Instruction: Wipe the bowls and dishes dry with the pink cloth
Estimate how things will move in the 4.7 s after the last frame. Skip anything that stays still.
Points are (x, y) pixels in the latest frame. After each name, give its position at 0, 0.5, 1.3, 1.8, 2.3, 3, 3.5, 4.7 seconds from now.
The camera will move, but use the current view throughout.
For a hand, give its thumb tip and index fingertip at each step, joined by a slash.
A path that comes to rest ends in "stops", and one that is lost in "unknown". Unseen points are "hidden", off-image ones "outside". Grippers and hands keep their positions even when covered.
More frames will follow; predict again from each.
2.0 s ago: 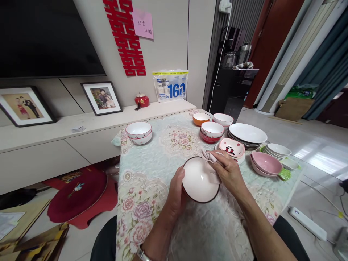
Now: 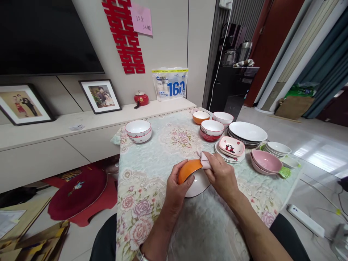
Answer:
orange bowl with white interior: (194, 178) (194, 174) (180, 166) (188, 168) (200, 174) (203, 180) (199, 172) (194, 170)
pink cloth: (205, 161) (209, 161) (201, 178) (199, 165) (198, 171) (196, 174) (200, 174) hidden
left hand: (193, 174)/(187, 161) (190, 172)/(183, 160) (169, 162)/(173, 157) (176, 164)/(176, 156) (195, 174)/(190, 160) (191, 170)/(195, 160) (194, 175)/(188, 160) (177, 165)/(183, 159)
right hand: (207, 164)/(202, 154) (206, 163)/(203, 161) (198, 164)/(200, 181) (203, 167)/(196, 157) (199, 174)/(191, 167) (196, 171)/(191, 171) (195, 176)/(194, 176) unknown

